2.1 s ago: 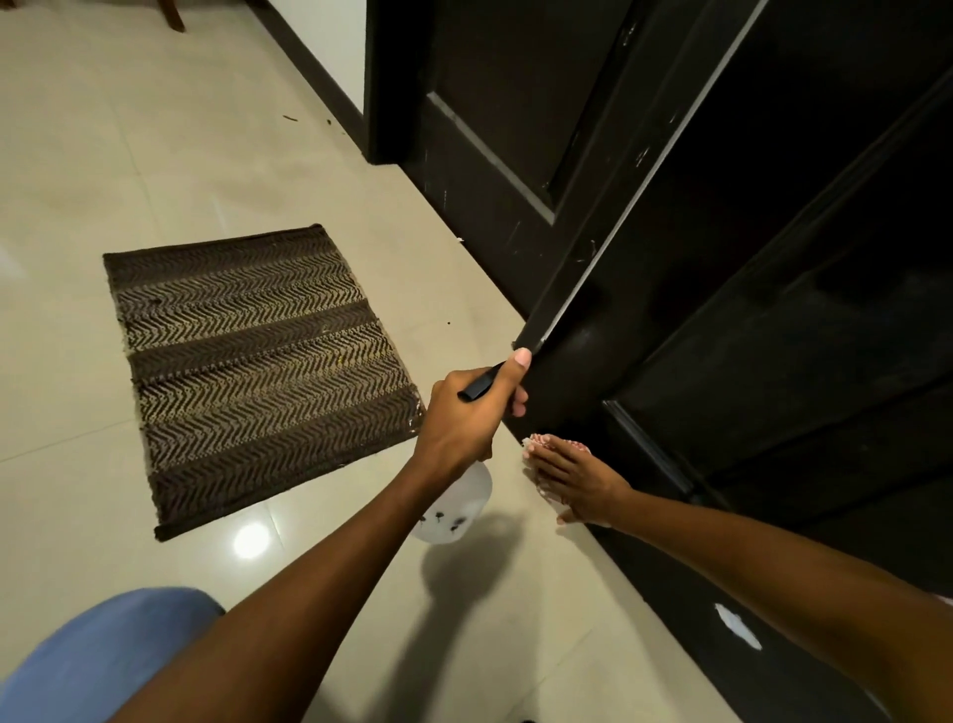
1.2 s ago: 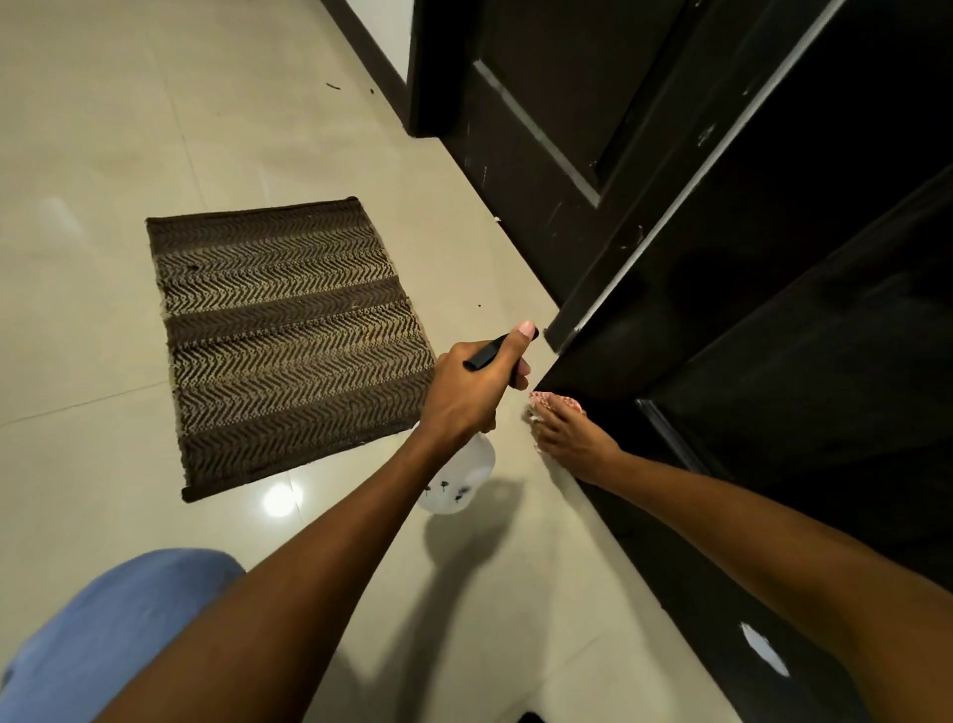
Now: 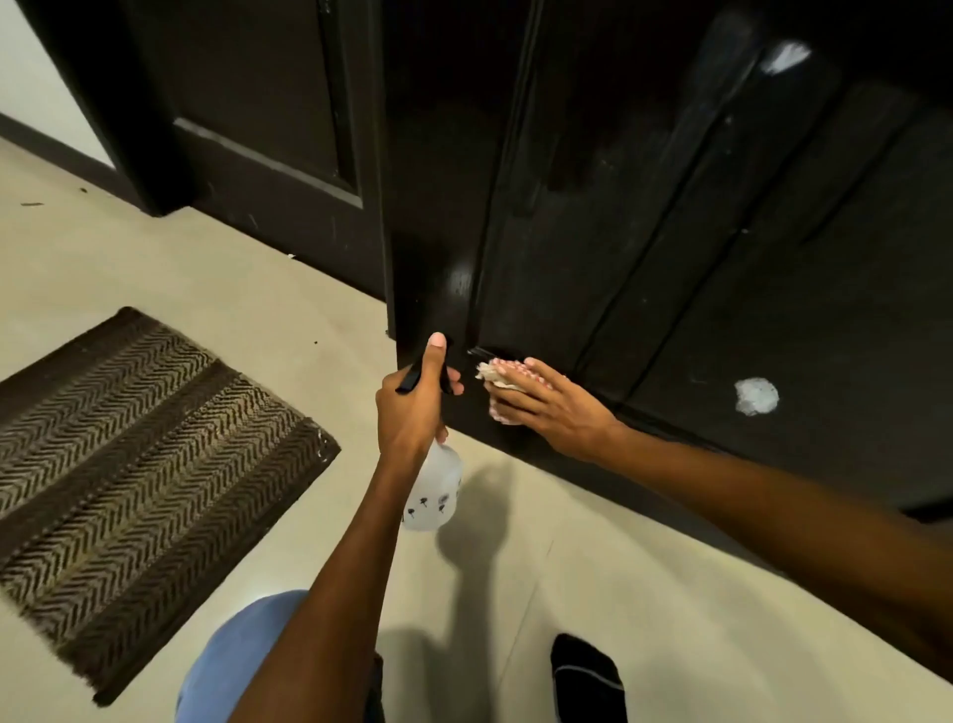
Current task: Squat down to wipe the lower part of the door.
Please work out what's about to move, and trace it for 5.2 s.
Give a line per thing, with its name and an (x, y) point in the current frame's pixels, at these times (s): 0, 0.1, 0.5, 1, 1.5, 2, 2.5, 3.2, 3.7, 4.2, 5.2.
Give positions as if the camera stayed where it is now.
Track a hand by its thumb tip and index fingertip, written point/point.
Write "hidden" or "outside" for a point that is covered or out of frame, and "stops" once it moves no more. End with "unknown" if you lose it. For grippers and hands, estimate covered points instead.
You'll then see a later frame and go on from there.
white spray bottle with black trigger: (432, 465) (443, 470) (507, 485) (505, 396) (631, 276) (582, 318) (516, 355) (493, 403) (455, 436) (439, 435) (411, 485)
red and white checkered cloth: (509, 388) (550, 403) (614, 428) (782, 240) outside (909, 158) (589, 249) (686, 275) (607, 272) (535, 207) (511, 329)
left hand: (433, 335)/(459, 381) (465, 341)/(483, 395) (541, 359)/(553, 413) (546, 203)/(567, 290) outside/(714, 155) (677, 42)/(663, 195) (510, 108)/(544, 227) (510, 183)/(538, 289) (464, 234)/(493, 319) (421, 250)/(461, 316) (400, 324)/(437, 372)
right hand: (533, 418)/(490, 395) (575, 435)/(526, 411) (621, 462)/(587, 433) (772, 296)/(751, 223) (886, 215)/outside (795, 233)/(860, 122) (579, 314)/(545, 264) (654, 324)/(640, 268) (608, 324)/(560, 267) (522, 265)/(492, 199) (517, 369)/(482, 337)

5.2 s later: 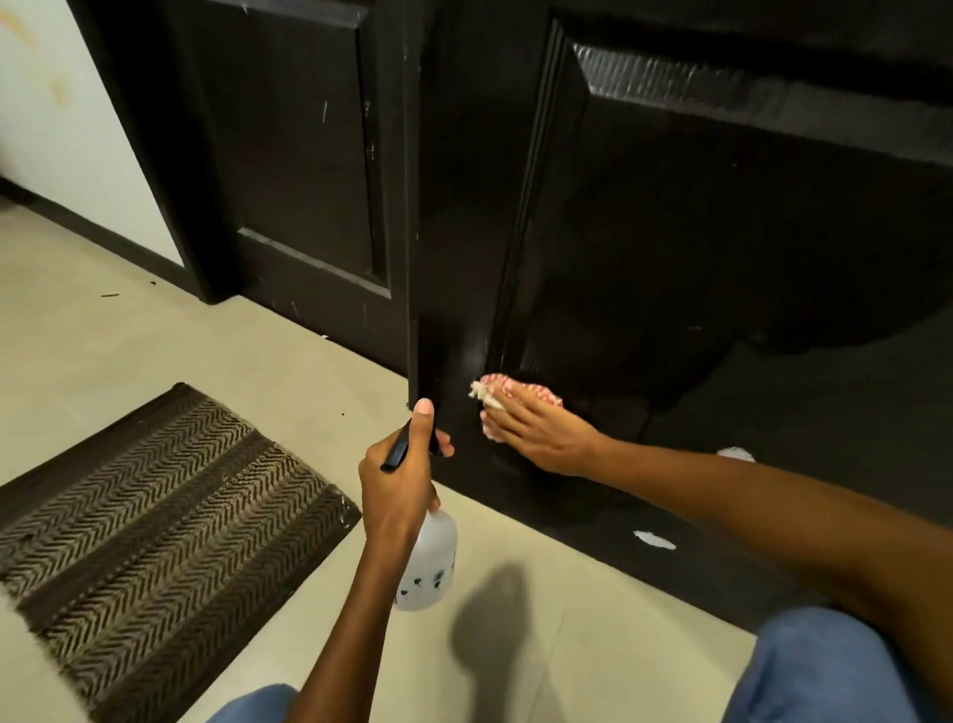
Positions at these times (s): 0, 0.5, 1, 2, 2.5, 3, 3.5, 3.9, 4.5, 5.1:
white spray bottle with black trigger: (427, 537) (440, 560) (460, 565) (526, 514) (533, 541) (602, 506) (610, 467) (718, 448) (847, 474) (841, 466)
red and white checkered cloth: (511, 402) (537, 448) (519, 441) (750, 366) (607, 479) (713, 361) (693, 342) outside outside outside
left hand: (419, 403)/(448, 441) (443, 425)/(467, 467) (471, 435)/(488, 478) (542, 392)/(556, 438) (555, 415)/(565, 462) (636, 373)/(639, 425) (644, 307)/(644, 374) (795, 268)/(775, 346) outside/(927, 398) outside/(935, 383)
right hand: (517, 438)/(486, 410) (551, 472)/(510, 460) (532, 469)/(492, 451) (724, 391)/(712, 345) (618, 523)/(580, 490) (693, 402)/(685, 343) (676, 397)/(649, 337) (951, 309)/outside outside outside

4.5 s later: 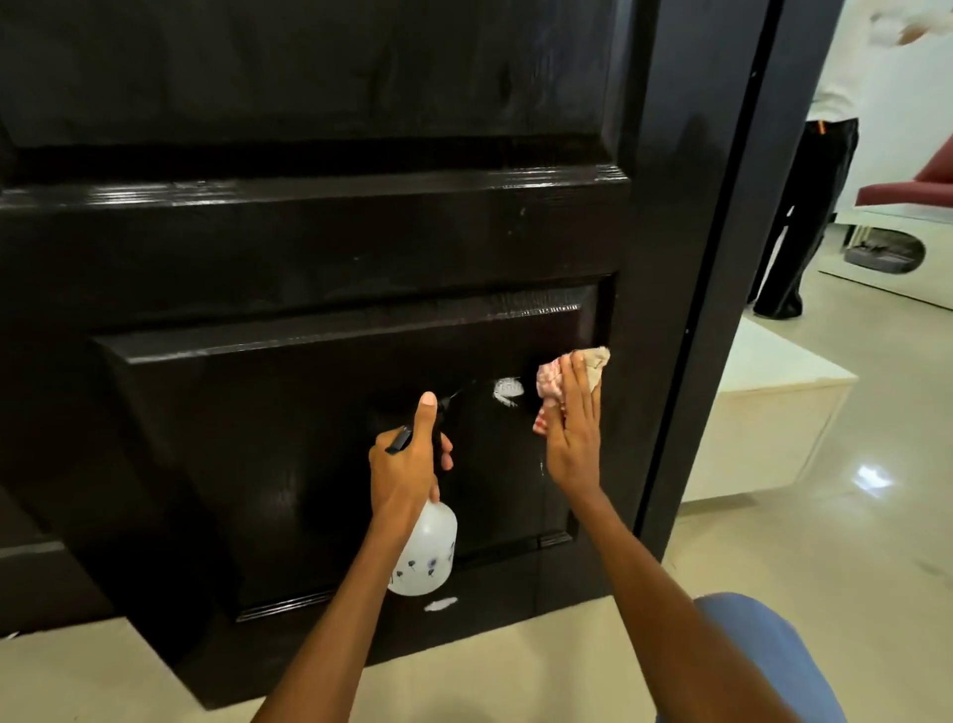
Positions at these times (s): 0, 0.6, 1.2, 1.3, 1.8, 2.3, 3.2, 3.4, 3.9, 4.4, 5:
white spray bottle with black trigger: (424, 525) (415, 525) (390, 549) (388, 548) (405, 534) (425, 562) (428, 598) (415, 591) (393, 618) (367, 621) (347, 652)
red and white checkered cloth: (569, 382) (512, 412) (533, 367) (485, 389) (551, 341) (549, 508) (563, 528) (549, 478) (521, 481) (447, 503) (380, 537)
left hand: (426, 396)/(448, 450) (419, 396)/(446, 440) (390, 419)/(421, 458) (386, 421)/(416, 460) (402, 413)/(431, 450) (438, 446)/(457, 484) (422, 487)/(446, 524) (403, 481)/(424, 530) (385, 496)/(412, 540) (333, 525)/(367, 545) (307, 571)/(338, 597)
right hand: (551, 399)/(568, 358) (493, 432)/(512, 391) (500, 373)/(534, 345) (446, 418)/(471, 376) (519, 351)/(556, 325) (560, 487)/(571, 485) (567, 508)/(593, 518) (539, 476)/(578, 467) (497, 490)/(531, 461) (436, 538)/(427, 499) (368, 589)/(351, 537)

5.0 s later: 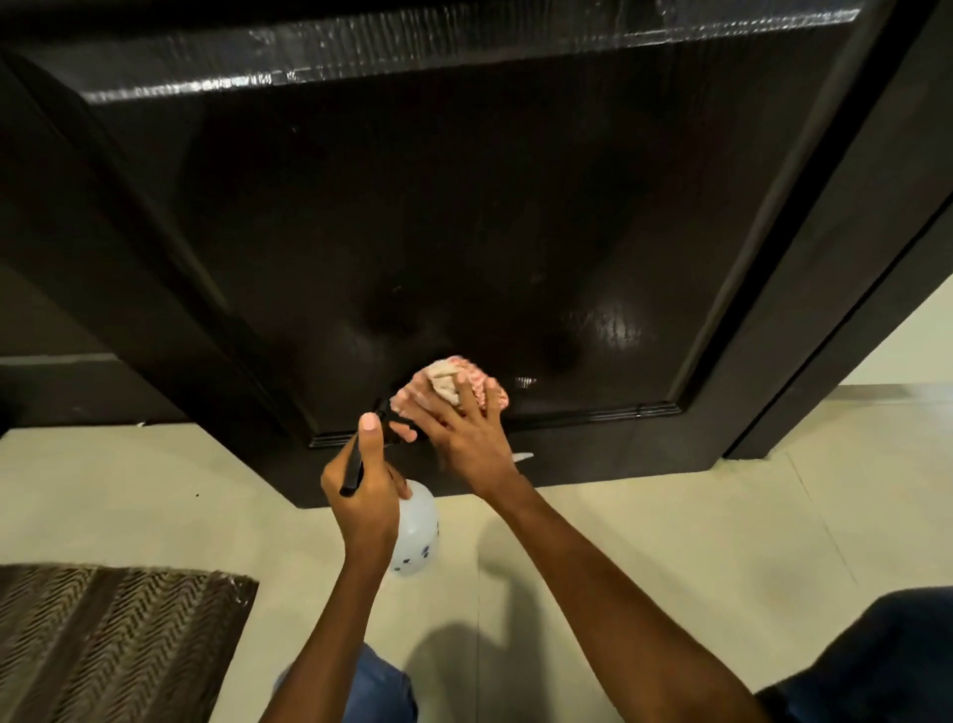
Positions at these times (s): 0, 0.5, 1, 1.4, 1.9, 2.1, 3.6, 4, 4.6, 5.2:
white spray bottle with black trigger: (412, 513) (431, 515) (416, 522) (462, 523) (467, 519) (519, 505) (702, 381) (682, 433) (657, 430) (649, 459)
red and white checkered cloth: (450, 389) (605, 397) (503, 434) (591, 433) (542, 440) (657, 437) outside (898, 135) (822, 237) (770, 359)
left hand: (364, 421)/(402, 453) (390, 428)/(430, 450) (372, 437)/(416, 471) (423, 433)/(462, 453) (439, 423)/(472, 445) (508, 402)/(534, 435) (738, 216)/(737, 281) (709, 300)/(711, 353) (668, 308)/(673, 354) (670, 357)/(675, 395)
right hand: (436, 439)/(417, 386) (585, 390)/(628, 385) (507, 467)/(483, 427) (565, 447)/(592, 413) (517, 465)/(537, 426) (641, 437)/(664, 419) (884, 74)/outside unknown

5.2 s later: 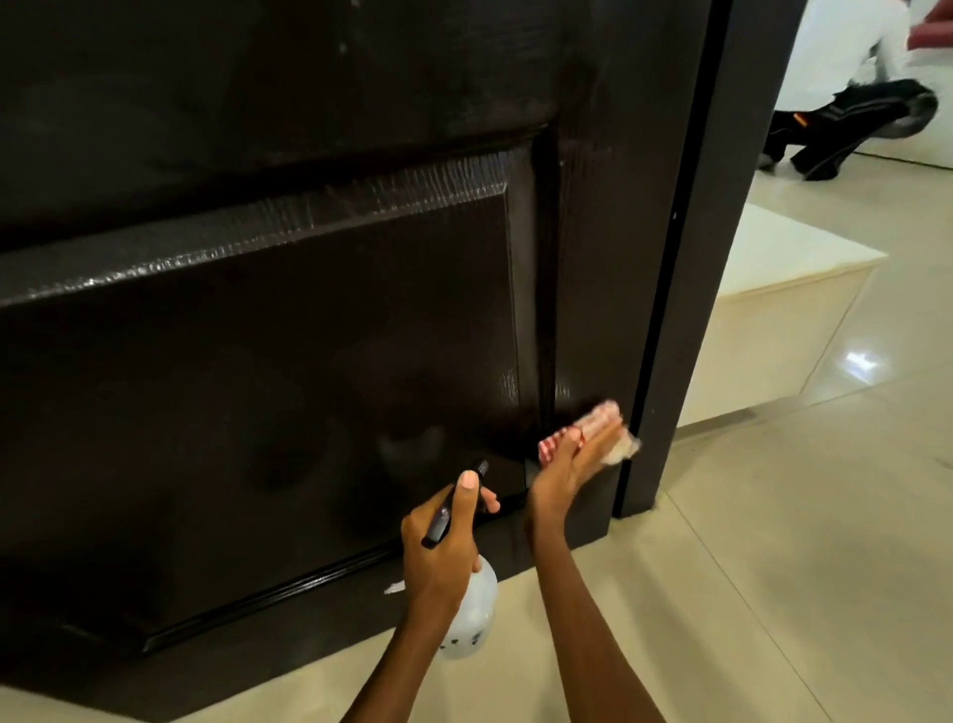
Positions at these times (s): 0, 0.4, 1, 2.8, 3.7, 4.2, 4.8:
white spray bottle with black trigger: (471, 587) (473, 618) (466, 651) (429, 695) (406, 714) outside outside
red and white checkered cloth: (590, 435) (586, 474) (580, 537) (512, 520) (466, 571) (442, 597) (423, 589)
left hand: (466, 477)/(492, 506) (465, 524)/(490, 547) (457, 547)/(479, 574) (411, 569)/(442, 600) (354, 633)/(397, 632) (326, 666)/(362, 673) (265, 684)/(305, 688)

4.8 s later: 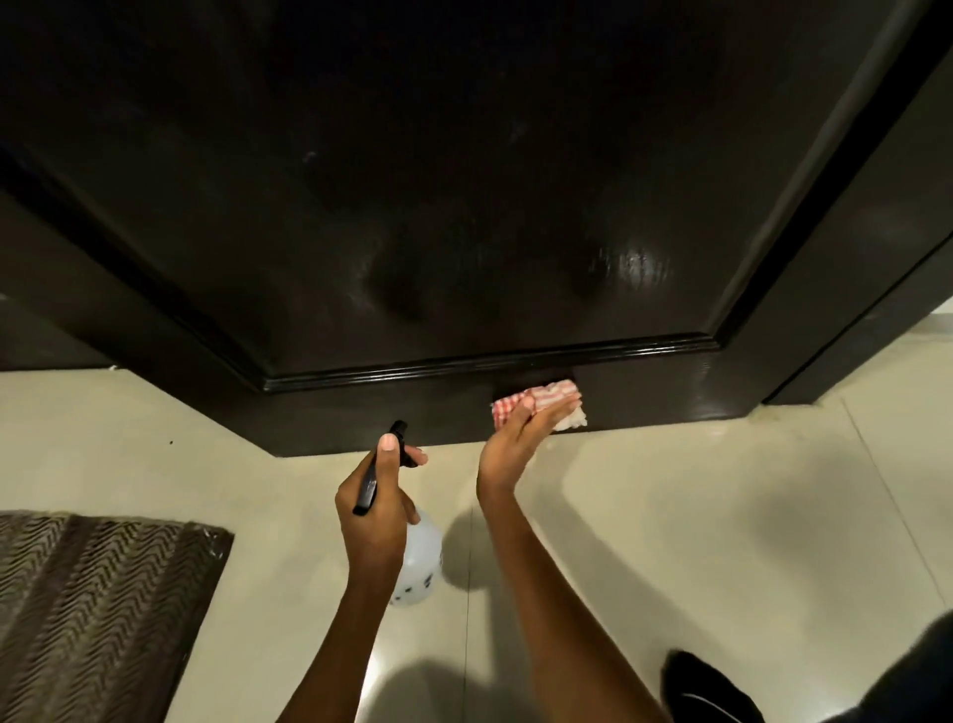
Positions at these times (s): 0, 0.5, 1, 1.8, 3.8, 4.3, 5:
white spray bottle with black trigger: (415, 541) (424, 565) (452, 557) (480, 570) (408, 587) (400, 587) (372, 590)
red and white checkered cloth: (538, 407) (561, 420) (558, 420) (560, 423) hidden hidden (449, 433)
left hand: (382, 443)/(417, 459) (415, 435)/(445, 478) (440, 432)/(469, 489) (462, 446)/(496, 483) (370, 465)/(409, 495) (368, 463)/(404, 494) (335, 470)/(375, 501)
right hand: (532, 398)/(576, 399) (568, 419)/(588, 409) stops

